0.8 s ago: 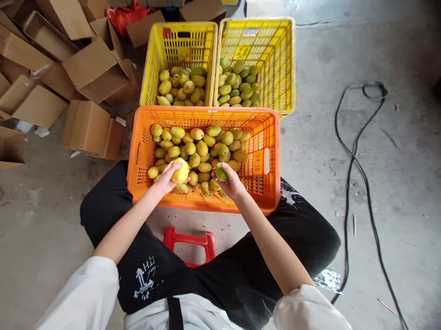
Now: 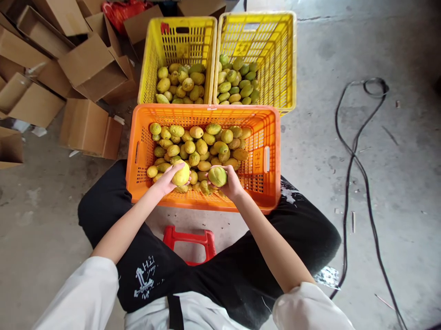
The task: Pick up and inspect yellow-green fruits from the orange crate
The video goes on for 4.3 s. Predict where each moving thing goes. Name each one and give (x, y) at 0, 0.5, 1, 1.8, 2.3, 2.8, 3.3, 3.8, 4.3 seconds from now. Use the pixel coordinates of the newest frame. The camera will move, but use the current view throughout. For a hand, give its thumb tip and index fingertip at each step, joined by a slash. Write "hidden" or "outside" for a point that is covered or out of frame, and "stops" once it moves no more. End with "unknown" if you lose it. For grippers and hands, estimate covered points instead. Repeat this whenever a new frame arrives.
left hand: (186, 161)/(184, 166) (188, 165)/(188, 170) (190, 167)/(185, 170) (195, 173)/(187, 174) (187, 167)/(184, 171) (188, 165)/(186, 170) (189, 169)/(187, 172) (185, 164)/(184, 169) (183, 166)/(183, 170)
right hand: (219, 162)/(213, 168) (205, 172)/(209, 169) (209, 168)/(210, 172) (206, 173)/(212, 171) (209, 170)/(214, 171) (213, 165)/(213, 170) stops

